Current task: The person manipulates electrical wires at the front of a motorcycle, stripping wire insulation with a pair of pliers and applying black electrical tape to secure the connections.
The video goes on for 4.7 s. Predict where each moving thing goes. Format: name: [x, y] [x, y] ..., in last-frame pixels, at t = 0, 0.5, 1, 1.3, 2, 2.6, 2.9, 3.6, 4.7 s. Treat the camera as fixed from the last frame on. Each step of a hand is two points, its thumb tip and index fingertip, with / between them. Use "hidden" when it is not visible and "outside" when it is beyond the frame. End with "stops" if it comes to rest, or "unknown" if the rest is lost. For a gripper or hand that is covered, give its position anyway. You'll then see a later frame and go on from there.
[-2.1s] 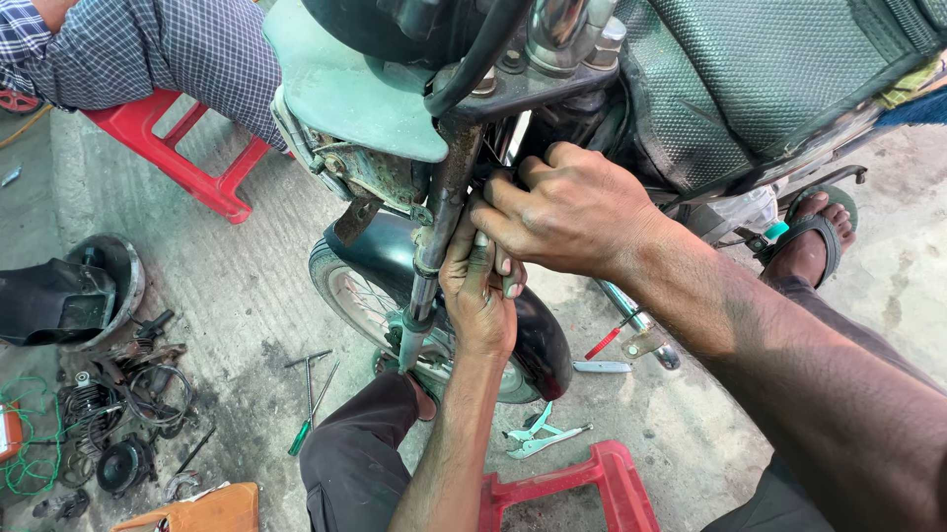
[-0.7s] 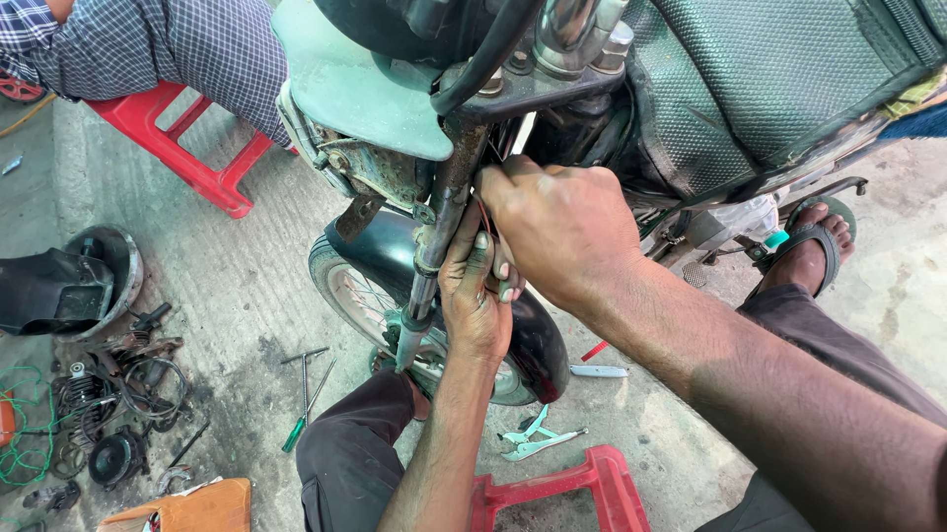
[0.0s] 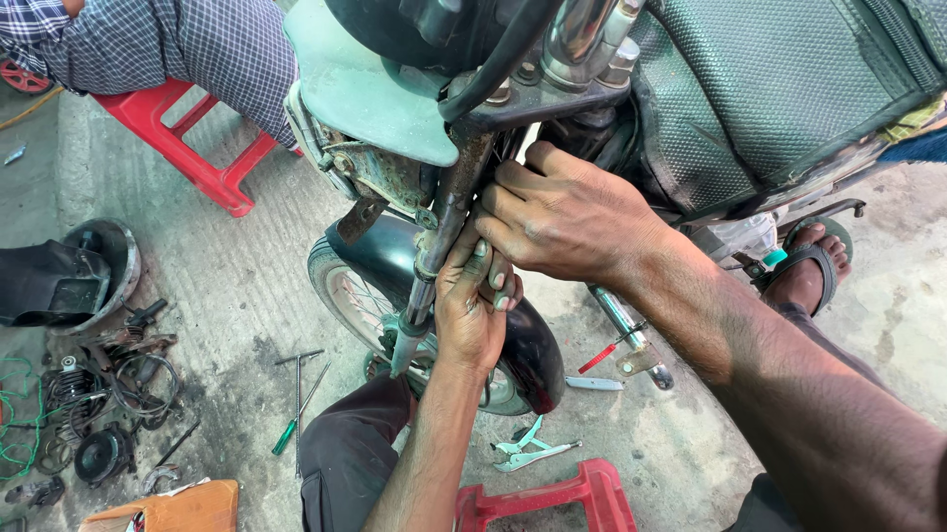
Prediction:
right hand: [502, 218]/[515, 220] [489, 223]/[506, 208] [489, 215]/[497, 207] [506, 230]/[491, 201] [494, 240]/[506, 200] [491, 235]/[508, 190] [489, 210]/[511, 198] [503, 220]/[501, 196] [496, 226]/[496, 186]

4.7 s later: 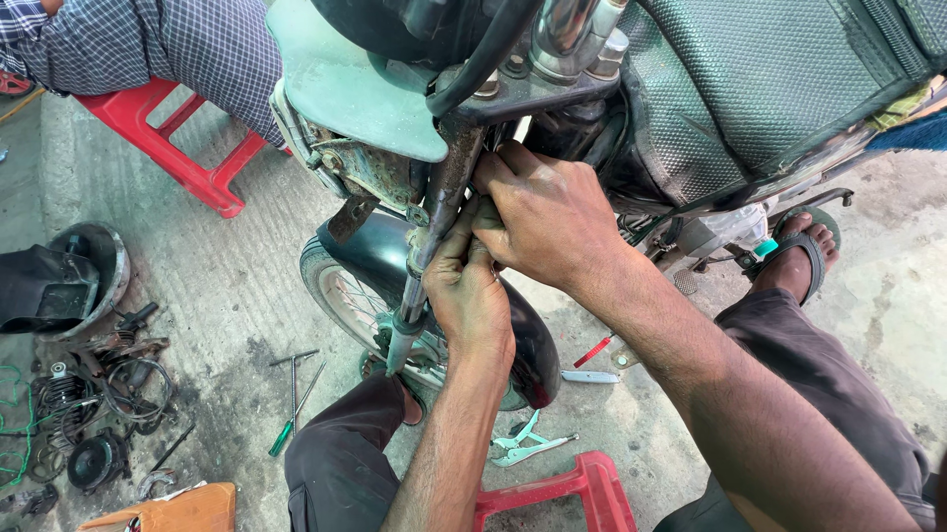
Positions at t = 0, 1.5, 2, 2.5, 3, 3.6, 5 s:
red-orange electrical wire: hidden hidden hidden hidden hidden [483, 196] [497, 221]
left hand: [488, 230]/[481, 201] [495, 231]/[509, 231] [496, 233]/[486, 193] [491, 232]/[488, 196] [490, 228]/[487, 193] [482, 227]/[481, 195] [475, 194]/[481, 194]
right hand: [487, 220]/[486, 178] [476, 210]/[484, 184] [484, 221]/[483, 188] [498, 213]/[490, 169] [498, 220]/[486, 194] [504, 241]/[501, 227] [624, 245]/[615, 219]

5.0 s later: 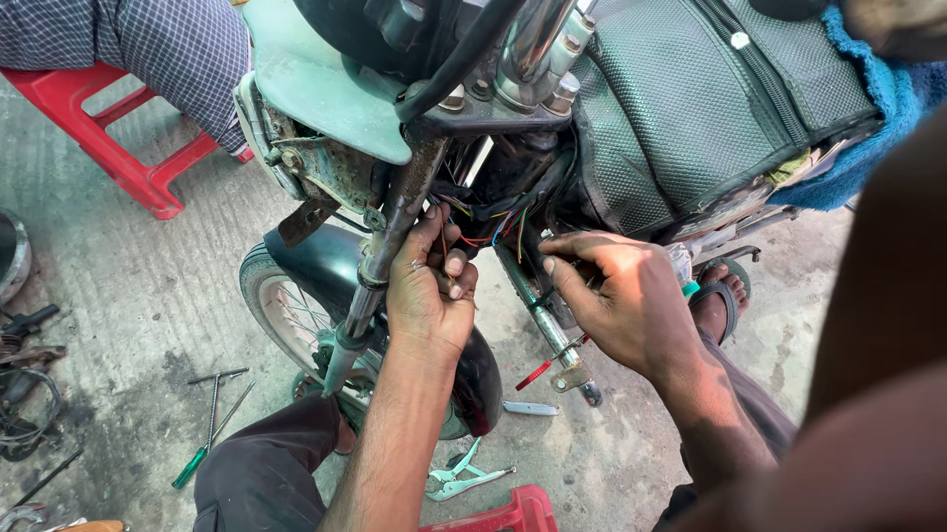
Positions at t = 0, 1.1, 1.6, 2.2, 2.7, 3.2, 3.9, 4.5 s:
roll of black electrical tape: [789, 7] outside [532, 341] [495, 409] [500, 417] [495, 412] [504, 411] [513, 419]
red-orange electrical wire: [448, 244] [426, 259] [450, 274] stops
left hand: [431, 216]/[436, 217] [420, 311]/[441, 314] [533, 412]/[495, 331] [506, 439]/[487, 390] [507, 450]/[504, 415] [501, 447]/[500, 417] [511, 447]/[511, 422] [516, 449]/[516, 421]
right hand: [555, 268]/[549, 245] outside [548, 380]/[534, 354] [528, 427]/[520, 401] [545, 442]/[531, 413] [532, 434]/[526, 417] [533, 422]/[545, 404] [541, 419]/[547, 407]

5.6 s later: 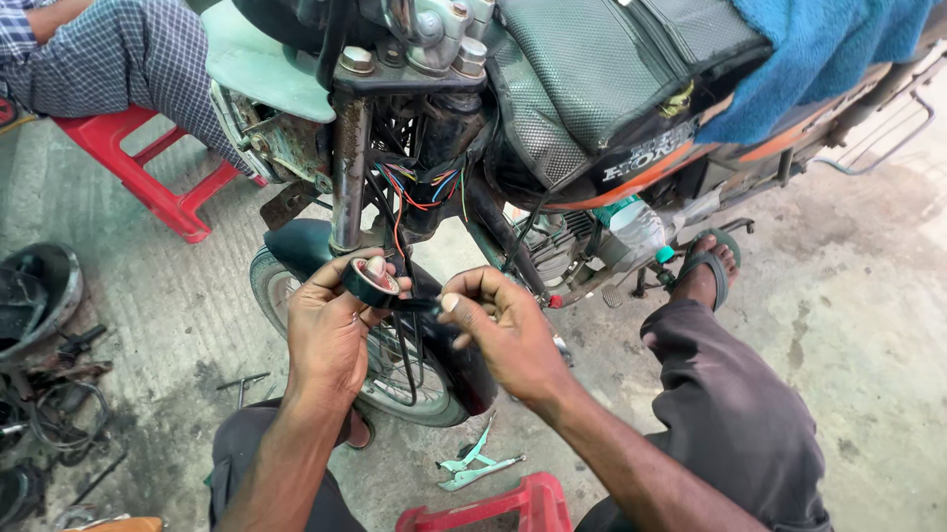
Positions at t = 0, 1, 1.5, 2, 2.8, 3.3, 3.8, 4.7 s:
roll of black electrical tape: [370, 282] [335, 289] [325, 285] [320, 282] [339, 246] [398, 200] outside outside
strip of black electrical tape: [420, 304] [355, 334] [346, 331] [362, 325] [361, 279] hidden hidden [423, 236]
left hand: [373, 269]/[377, 256] [342, 267]/[356, 260] [334, 269]/[346, 263] [328, 269]/[341, 265] [351, 231]/[356, 212] [421, 203]/[431, 200] outside [415, 256]/[421, 249]
right hand: [454, 304]/[449, 302] [369, 370]/[367, 339] [357, 360]/[364, 350] [382, 354]/[391, 341] [361, 286]/[357, 274] [327, 411]/[326, 409] [427, 376]/[417, 375] [437, 237]/[426, 220]

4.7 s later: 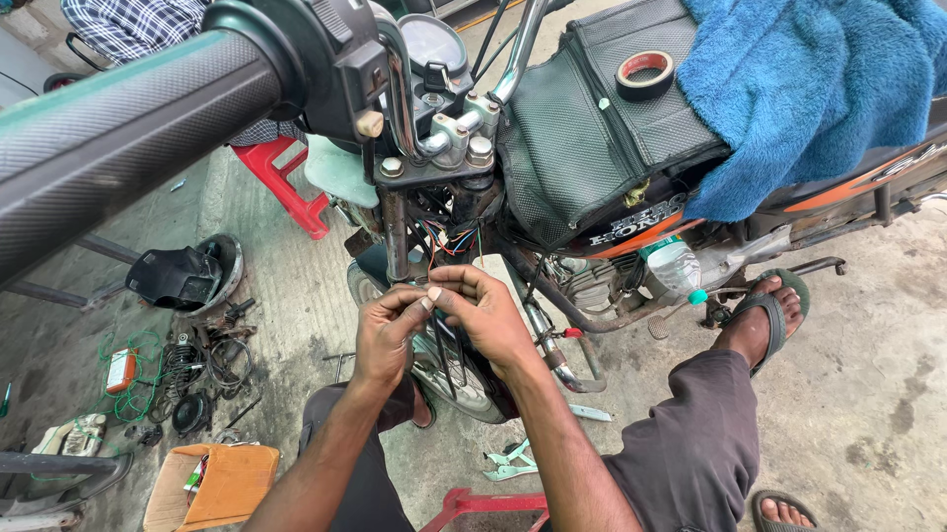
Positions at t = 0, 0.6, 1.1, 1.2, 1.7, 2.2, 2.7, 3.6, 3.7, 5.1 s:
strip of black electrical tape: [431, 290] [465, 261] [448, 230] [439, 225] hidden hidden hidden hidden hidden hidden
left hand: [427, 305]/[433, 298] [414, 272]/[414, 255] [425, 236]/[435, 238] [423, 229]/[435, 234] [423, 244]/[422, 239] [419, 254]/[423, 237] [418, 253]/[419, 245] [414, 233]/[415, 260] [414, 234]/[415, 262] [420, 246]/[423, 250]
right hand: [435, 293]/[433, 277] [464, 269]/[463, 269] [456, 240]/[458, 240] [448, 223]/[452, 223] [431, 218]/[438, 216] [435, 238]/[451, 225] stops

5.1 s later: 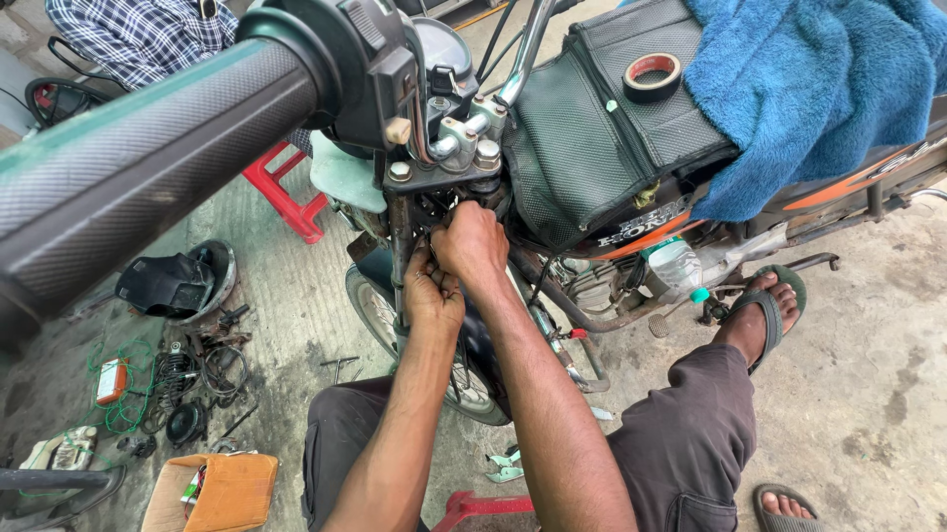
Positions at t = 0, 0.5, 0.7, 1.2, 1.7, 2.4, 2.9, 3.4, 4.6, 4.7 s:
left hand: [422, 246]/[426, 251] [437, 247]/[433, 238] [428, 248]/[426, 238] [433, 242]/[440, 234] [420, 272]/[431, 252] [427, 245]/[429, 246] [426, 253]/[424, 252] [424, 249]/[428, 244] [420, 253]/[439, 245] [422, 254]/[440, 246]
right hand: [440, 235]/[454, 232] [429, 231]/[447, 229] [422, 233]/[432, 229] [438, 244]/[448, 236] [425, 239]/[431, 239] [431, 245]/[439, 245] [435, 243]/[454, 226] [438, 252]/[439, 245] stops

